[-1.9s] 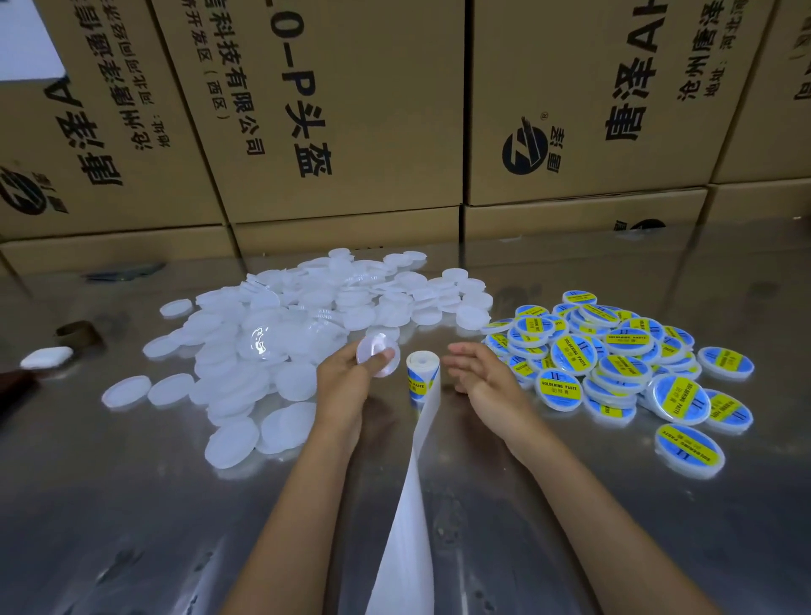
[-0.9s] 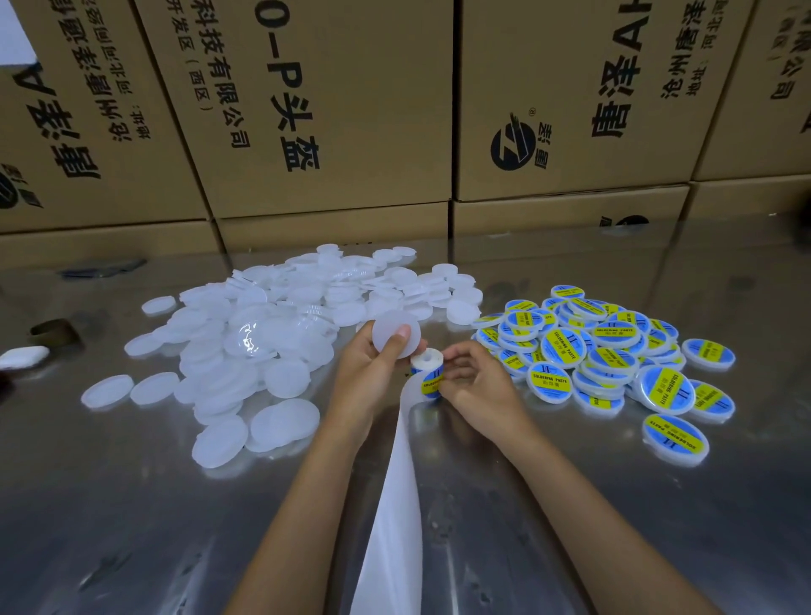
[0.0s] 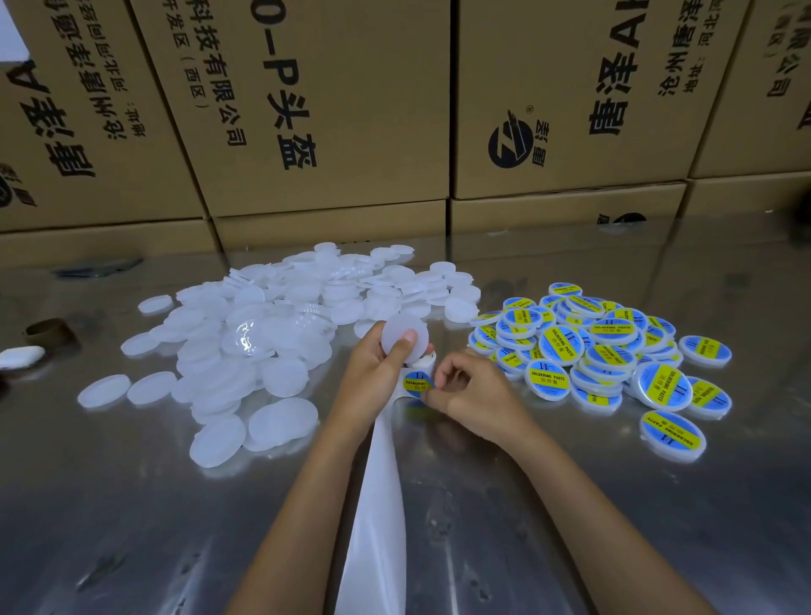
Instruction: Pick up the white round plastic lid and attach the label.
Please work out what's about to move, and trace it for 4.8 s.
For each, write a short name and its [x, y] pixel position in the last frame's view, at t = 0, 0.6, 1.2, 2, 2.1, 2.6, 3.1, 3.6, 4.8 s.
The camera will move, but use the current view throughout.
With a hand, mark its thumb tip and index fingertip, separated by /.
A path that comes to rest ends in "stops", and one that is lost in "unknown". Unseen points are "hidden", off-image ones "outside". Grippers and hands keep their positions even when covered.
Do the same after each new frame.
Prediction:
white round plastic lid: [404, 337] [399, 324] [434, 336] [436, 330] [441, 334] [432, 337] [439, 336] [418, 347] [446, 331]
round blue and yellow label: [418, 382] [452, 342] [438, 337] [436, 330] [441, 334] [432, 337] [439, 336] [418, 347] [446, 331]
left hand: [409, 333]/[414, 329] [386, 329]/[392, 289] [417, 318]/[445, 297] [423, 323]/[443, 293] [428, 322]/[451, 296] [431, 329]/[438, 306] [437, 340]/[445, 307] [411, 313]/[417, 325] [398, 317]/[411, 312]
right hand: [424, 395]/[440, 391] [450, 345]/[464, 342] [434, 334]/[465, 339] [412, 343]/[460, 349] [427, 331]/[465, 357] [457, 318]/[456, 364] [460, 320]/[472, 375] [416, 346]/[454, 384] [454, 326]/[465, 368]

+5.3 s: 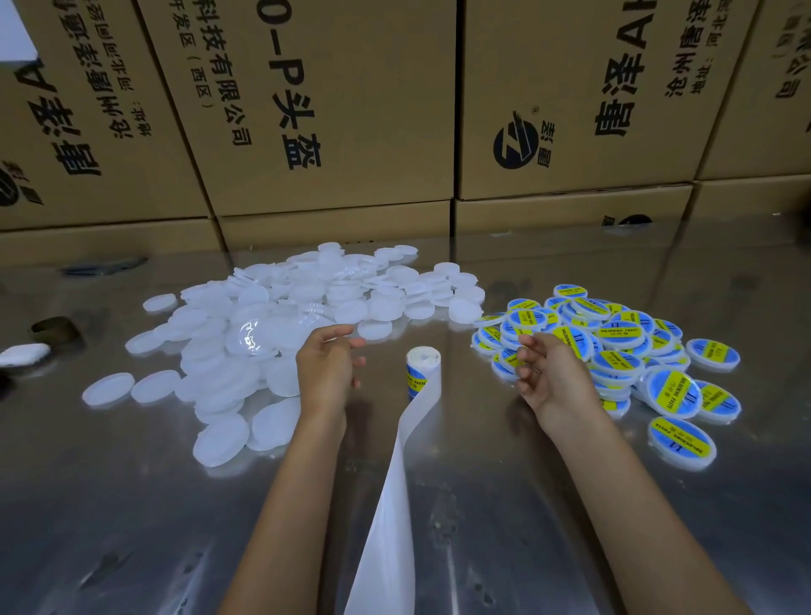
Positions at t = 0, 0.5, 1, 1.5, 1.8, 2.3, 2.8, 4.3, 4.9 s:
white round plastic lid: [374, 328] [374, 328] [383, 334] [363, 342] [358, 338] [391, 346] [392, 347] [439, 332] [441, 333]
round blue and yellow label: hidden hidden hidden hidden hidden [427, 387] [426, 387] [445, 335] [443, 333]
left hand: [336, 347]/[350, 327] [367, 348]/[369, 327] [390, 342]/[377, 347] [343, 327]/[355, 331] [379, 334]/[358, 313] [432, 360]/[404, 319] [427, 357]/[402, 320] [420, 321]/[445, 299] [423, 322]/[446, 301]
right hand: [530, 339]/[518, 341] [486, 350]/[473, 359] [480, 354]/[468, 365] [445, 377]/[435, 332] [423, 390]/[427, 357] [418, 389]/[431, 374] [430, 386]/[445, 386] [438, 331]/[460, 343] [436, 329]/[462, 343]

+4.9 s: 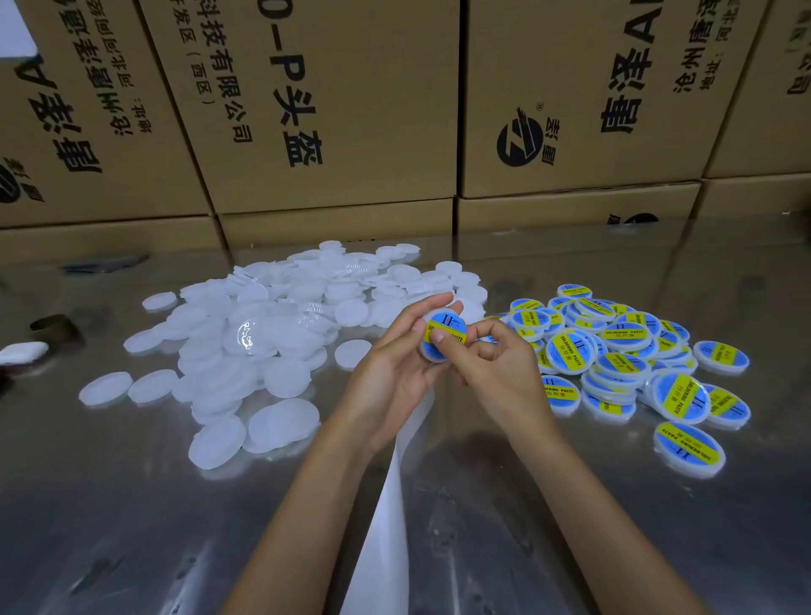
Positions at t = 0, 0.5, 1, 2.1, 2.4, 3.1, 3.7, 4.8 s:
white round plastic lid: [441, 335] [440, 332] [446, 342] [450, 350] [441, 350] [467, 324] [584, 336] hidden
white round plastic lid: [354, 354] [354, 354] [354, 354] [354, 354] [354, 354] [354, 354] [356, 351] [412, 316]
round blue and yellow label: [444, 335] [440, 332] [446, 342] [450, 350] [441, 350] [467, 324] [584, 335] hidden
left hand: [423, 323]/[447, 301] [423, 321]/[446, 296] [437, 338]/[447, 310] [445, 348]/[446, 316] [442, 346]/[430, 334] [421, 344]/[425, 312] [349, 361]/[364, 337] [427, 332]/[386, 292]
right hand: [436, 330]/[463, 345] [418, 343]/[466, 354] [468, 320]/[478, 361] [473, 322]/[482, 368] [459, 323]/[461, 359] [478, 323]/[476, 370] [557, 339]/[540, 337] [463, 317]/[449, 341]

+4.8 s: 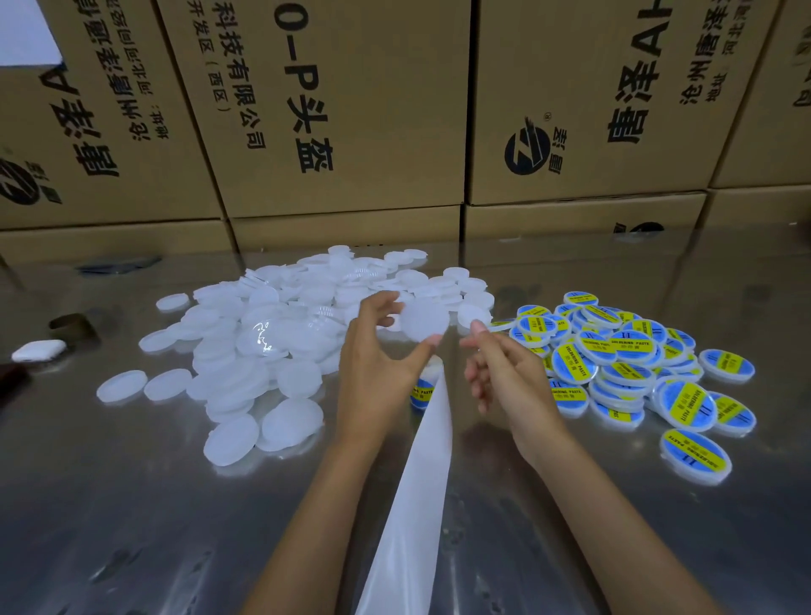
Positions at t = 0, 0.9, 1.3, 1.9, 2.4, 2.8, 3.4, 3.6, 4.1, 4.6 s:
white round plastic lid: [424, 320] [391, 344] [392, 358] [397, 348] [400, 348] [399, 348] [388, 338] [420, 336] [443, 342] [445, 345]
round blue and yellow label: hidden hidden hidden [438, 387] [432, 390] [434, 389] [460, 357] [452, 343] [446, 345] [446, 345]
left hand: [437, 335]/[398, 297] [385, 341]/[402, 320] [398, 351]/[403, 338] [439, 359]/[407, 326] [438, 365]/[409, 326] [434, 365]/[406, 326] [385, 337]/[401, 311] [406, 334]/[428, 311] [423, 323]/[454, 312] [432, 329]/[461, 310]
right hand: [472, 322]/[459, 346] [467, 371]/[454, 339] [453, 385]/[440, 353] [440, 391]/[448, 375] [435, 390]/[448, 378] [435, 395]/[454, 392] [458, 359]/[475, 360] [442, 342]/[469, 349] stops

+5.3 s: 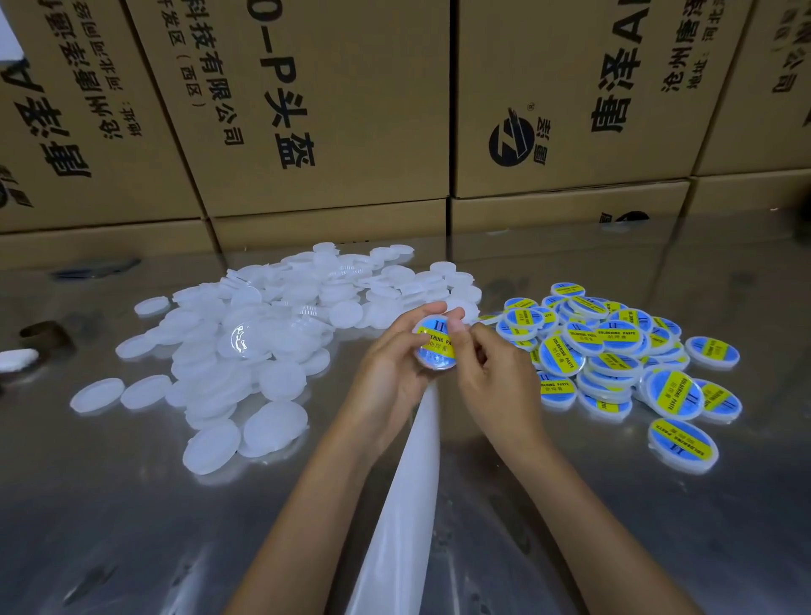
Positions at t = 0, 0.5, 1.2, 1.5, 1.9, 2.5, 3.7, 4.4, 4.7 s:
white round plastic lid: [436, 342] [426, 342] [434, 348] [429, 352] [441, 340] [574, 328] hidden hidden hidden
round blue and yellow label: [436, 342] [426, 342] [434, 348] [429, 352] [441, 340] [574, 327] hidden hidden hidden
left hand: [429, 334]/[449, 305] [417, 321]/[419, 312] [440, 342]/[431, 322] [420, 325]/[418, 331] [429, 342]/[436, 308] [364, 338]/[377, 319] [358, 319]/[335, 308] [358, 328]/[359, 308] [347, 315]/[339, 320]
right hand: [453, 323]/[470, 366] [413, 351]/[462, 366] [462, 325]/[468, 358] [410, 360]/[470, 370] [450, 328]/[476, 379] [564, 333]/[534, 340] [462, 337]/[461, 363] [460, 343]/[460, 366] [462, 344]/[457, 367]

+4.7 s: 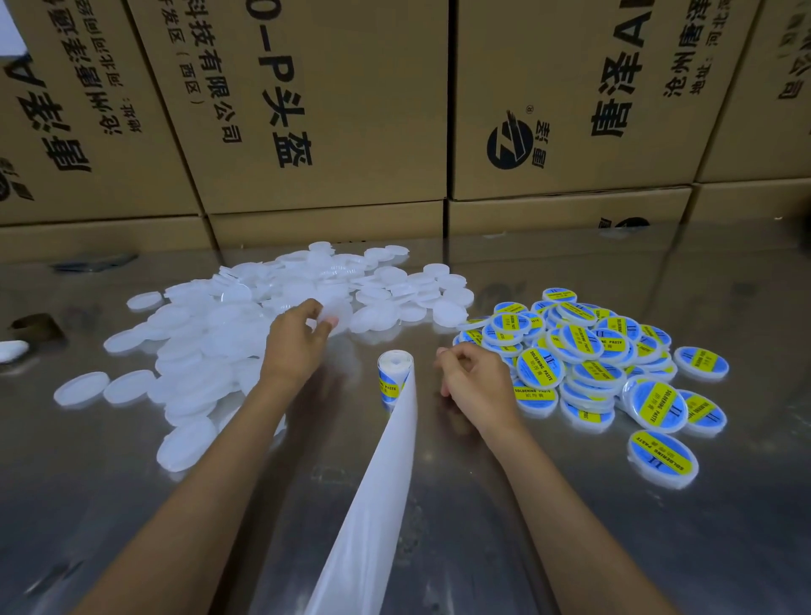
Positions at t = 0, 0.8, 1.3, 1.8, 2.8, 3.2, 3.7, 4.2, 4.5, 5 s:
white round plastic lid: [333, 317] [380, 334] [386, 334] [386, 337] [383, 337] [365, 327] [420, 335] stops
round blue and yellow label: hidden hidden [409, 382] [407, 383] [408, 386] [437, 361] [427, 334] stops
left hand: [331, 315]/[323, 320] [383, 337]/[392, 321] [405, 362]/[394, 325] [403, 367]/[395, 327] [393, 364]/[391, 323] [354, 331]/[371, 305] [400, 334]/[421, 303] [409, 337]/[428, 305] [412, 338]/[430, 304] [406, 336]/[424, 304]
right hand: [444, 348]/[439, 370] [401, 388]/[408, 349] [416, 388]/[413, 370] [411, 387]/[420, 380] [406, 389]/[425, 390] [437, 347]/[444, 359] [427, 328]/[442, 347] [429, 329]/[443, 347] [426, 332]/[444, 351] [407, 345]/[459, 359]

